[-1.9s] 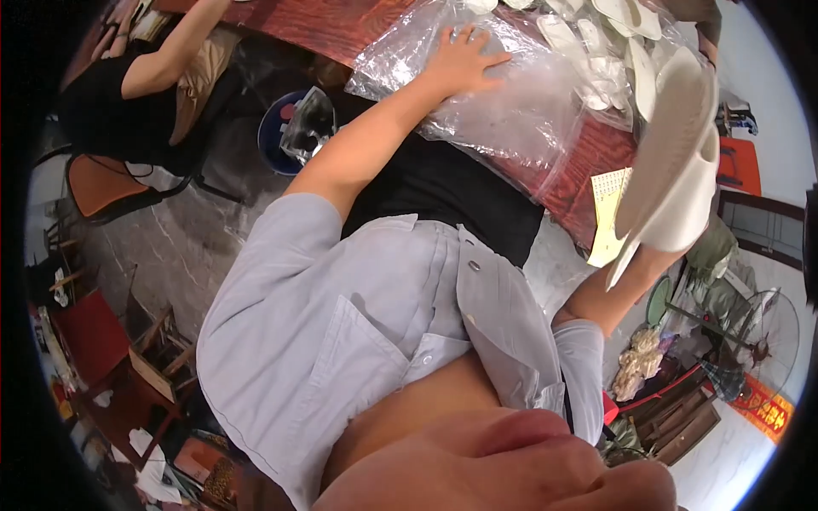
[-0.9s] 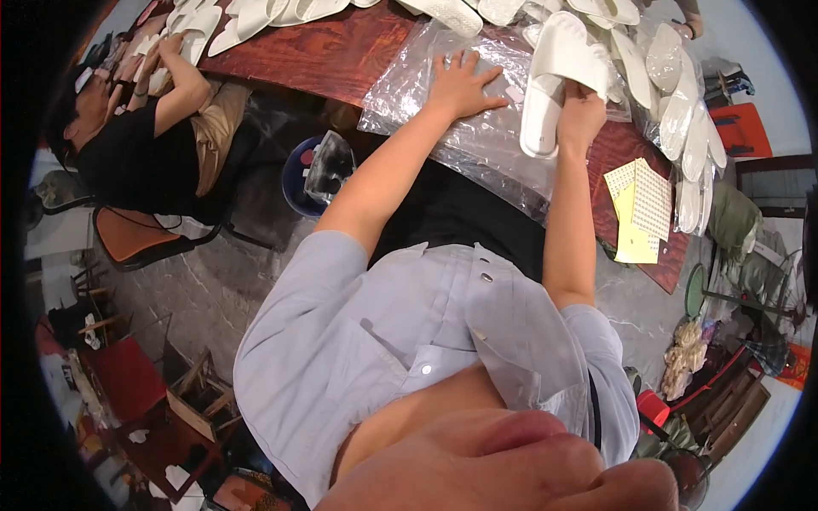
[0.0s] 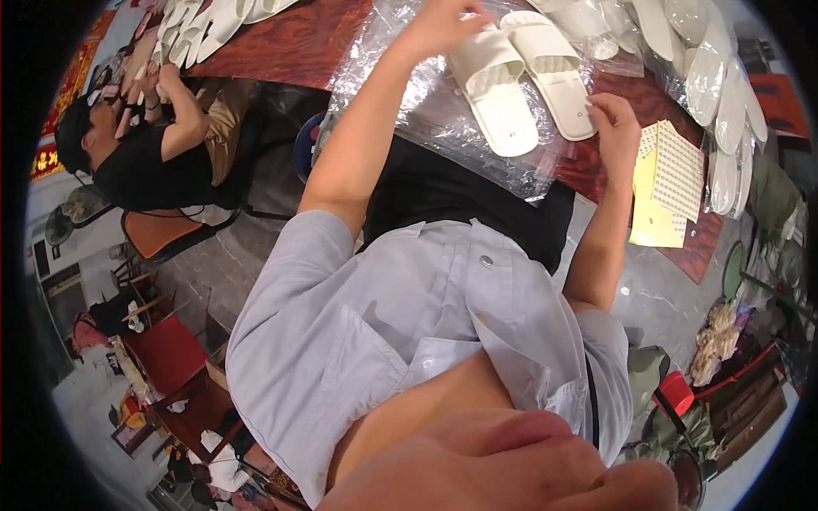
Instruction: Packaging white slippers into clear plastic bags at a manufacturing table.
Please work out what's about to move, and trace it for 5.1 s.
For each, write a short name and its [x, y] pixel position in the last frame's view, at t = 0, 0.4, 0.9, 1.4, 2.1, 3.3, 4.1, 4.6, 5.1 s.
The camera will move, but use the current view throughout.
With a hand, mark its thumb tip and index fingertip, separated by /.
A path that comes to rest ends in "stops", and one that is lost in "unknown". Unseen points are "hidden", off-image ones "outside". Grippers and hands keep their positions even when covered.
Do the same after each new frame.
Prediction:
pair of white slippers: [521, 79] [521, 79] [521, 79] [521, 79] [521, 79] [521, 79] [513, 65] [344, 25] [272, 13]
left hand: [492, 20]/outside [531, 94]/[539, 52] [535, 86]/[544, 47] [541, 86]/[547, 49] [536, 85]/[544, 47] [532, 79]/[541, 44] [535, 60]/[545, 26] [342, 0]/outside outside
right hand: [594, 113]/[593, 101] [574, 131]/[579, 127] [574, 127]/[581, 123] [579, 129]/[588, 126] [577, 130]/[585, 126] [580, 125]/[584, 111] [550, 155]/[540, 137] [552, 157]/[545, 143] [562, 165]/[557, 152]

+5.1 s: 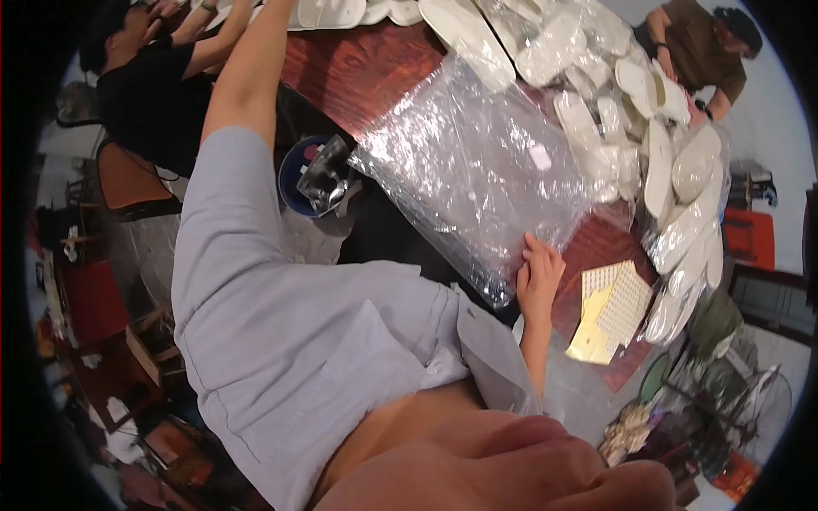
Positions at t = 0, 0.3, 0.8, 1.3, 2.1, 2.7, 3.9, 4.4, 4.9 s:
pair of white slippers: [320, 13] [293, 25] stops
pair of white slippers: [684, 245] [684, 245] [684, 245] [684, 245] [684, 245] [685, 233] [676, 314] [494, 157] [497, 157]
clear plastic bag: [681, 245] [681, 245] [681, 245] [681, 245] [681, 245] [682, 235] [689, 317] [495, 160] [497, 159]
left hand: outside [436, 72]/[431, 47] [505, 195]/[524, 171] [505, 191]/[518, 168] [513, 238]/[531, 211] [514, 237]/[533, 209] [520, 236]/[540, 208] [524, 233]/[542, 203] [518, 251]/[538, 229]
right hand: [530, 270]/[530, 258] [519, 264]/[518, 252] [522, 260]/[525, 243] [505, 183]/[519, 140] [521, 192]/[526, 154] [666, 269]/[673, 280] [720, 307]/[748, 278] [580, 154]/[582, 132] [550, 198]/[548, 167]

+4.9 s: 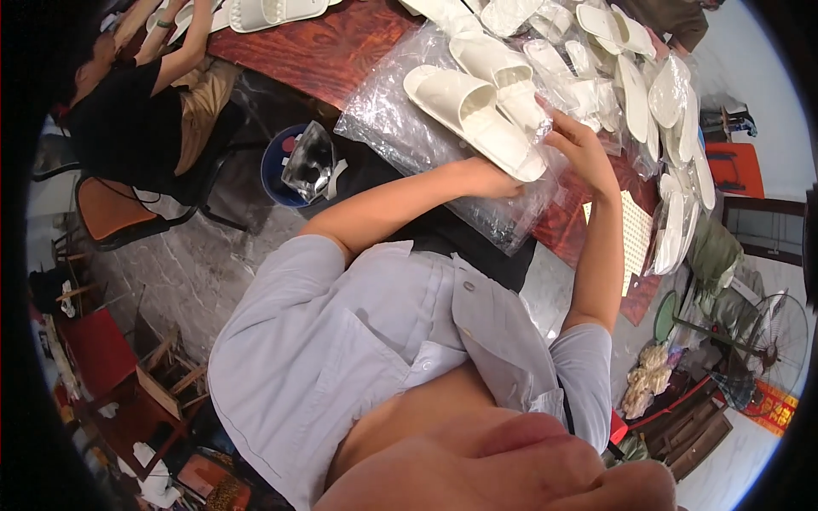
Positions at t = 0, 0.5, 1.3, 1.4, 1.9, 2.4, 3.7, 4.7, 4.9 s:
pair of white slippers: [488, 105] [482, 111] [486, 146] [486, 146] [549, 169] [547, 166] [386, 148] [531, 128] [535, 123]
clear plastic bag: [488, 109] [486, 117] [490, 151] [493, 139] [478, 119] [477, 111] [491, 114] stops
left hand: [520, 198]/[536, 175] [517, 219]/[540, 194] [566, 169]/[587, 164] [538, 95]/[549, 88] [470, 84]/[476, 61] [510, 122]/[527, 101] [521, 138]/[526, 104] [484, 76]/[484, 63] [483, 79]/[483, 67]
right hand: [544, 140]/[538, 112] [478, 104]/[489, 83] [491, 137]/[489, 119] [482, 138]/[479, 122] [536, 167]/[539, 144] [535, 176]/[541, 151] [416, 142]/[420, 119] [564, 169]/[567, 159] [543, 183]/[549, 177]

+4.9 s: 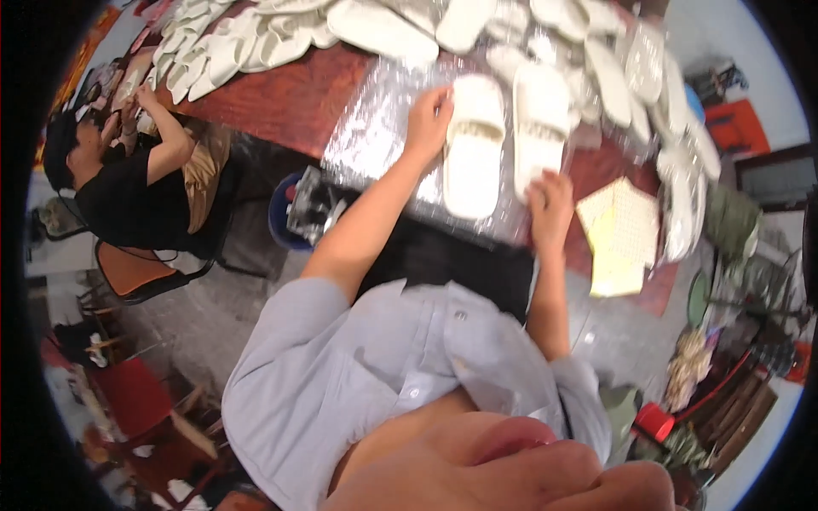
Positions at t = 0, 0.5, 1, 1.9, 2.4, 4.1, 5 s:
left hand: [452, 105]/[450, 93] [448, 118]/[452, 107] [458, 125]/[462, 102] [480, 142]/[488, 125] [479, 142]/[487, 124] [224, 480]/[165, 495] [531, 134]/[534, 92]
right hand: [532, 195]/[537, 188] [524, 206]/[532, 204] [528, 206]/[537, 206] [532, 206]/[539, 205] [535, 203]/[544, 203] [483, 171]/[484, 148] [519, 165]/[528, 153]

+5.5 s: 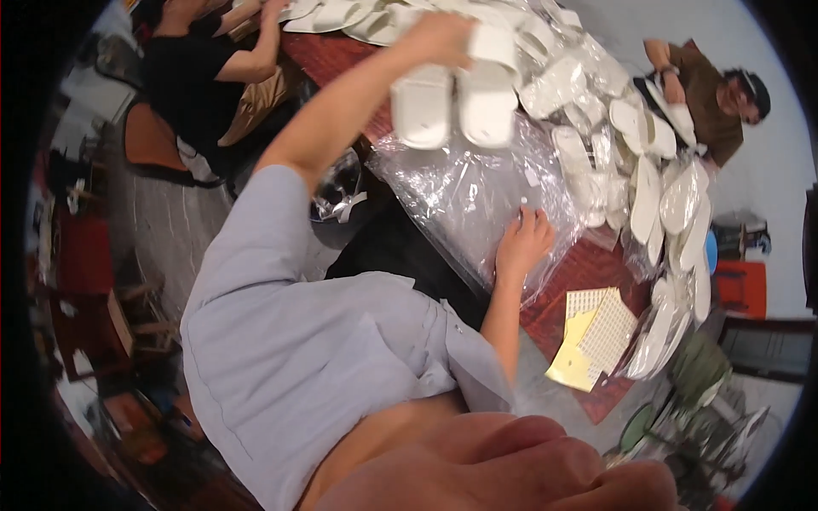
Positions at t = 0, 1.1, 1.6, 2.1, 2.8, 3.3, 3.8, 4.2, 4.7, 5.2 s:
pair of white slippers: [454, 79] [345, 47] stops
pair of white slippers: [591, 176] [591, 176] [591, 176] [589, 175] [677, 188] [473, 182] [482, 176] [465, 184] [497, 200] [504, 194]
clear plastic bag: [591, 183] [591, 183] [591, 183] [589, 180] [671, 173] [469, 174] [475, 169] [474, 185] [473, 185] [485, 182]
left hand: [465, 65]/[472, 27] [534, 213]/[538, 208] [531, 231]/[552, 219] [539, 233]/[557, 220] [545, 238]/[564, 222] [544, 258]/[569, 243] [547, 302]/[573, 299] [505, 334]/[542, 333] [497, 169]/[514, 140] [402, 145]/[401, 131]
right hand: [518, 227]/[526, 210] [522, 227]/[535, 213] [616, 243]/[627, 230] [610, 206]/[598, 179] [713, 170]/[708, 182] [525, 150]/[526, 158] [609, 189]/[607, 174] [509, 216]/[500, 201] [482, 205]/[486, 179] [503, 213]/[504, 195]

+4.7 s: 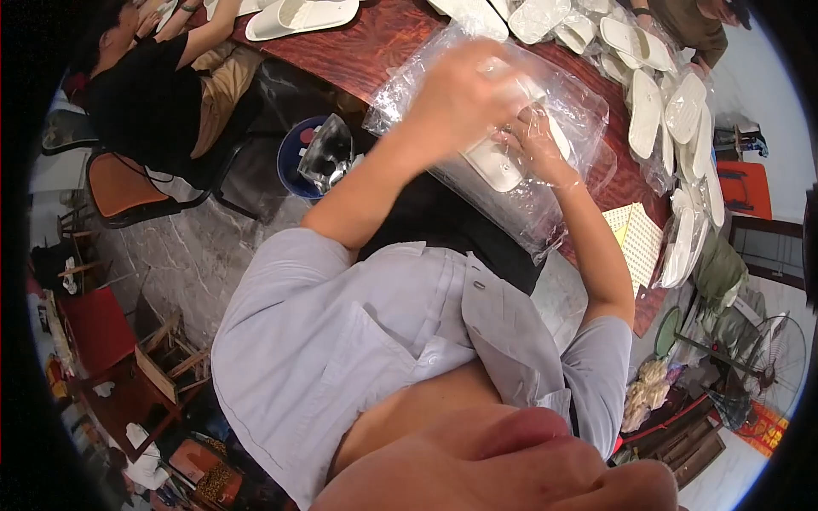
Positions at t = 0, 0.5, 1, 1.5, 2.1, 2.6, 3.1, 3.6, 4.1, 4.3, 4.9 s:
pair of white slippers: [511, 134] [514, 126] [509, 124] [545, 148] [565, 170] [662, 179] [491, 112] [549, 133] [545, 141] stops
left hand: [518, 105]/[532, 73] [395, 97]/[389, 82] [500, 63]/[516, 48] [487, 84]/[499, 66] [531, 154]/[544, 125] [525, 159]/[535, 125] [518, 145]/[526, 118] [506, 141]/[515, 112] [495, 134]/[514, 108] [516, 137]/[535, 117] [548, 191]/[564, 178]
right hand: [495, 141]/[493, 114] [516, 145]/[513, 126] [498, 136]/[499, 118] [540, 150]/[538, 149] [559, 165]/[559, 165] [670, 185]/[666, 181] [503, 116]/[499, 114] [550, 131]/[548, 119] [577, 168]/[571, 145] [583, 186]/[585, 176] [560, 209]/[566, 207]

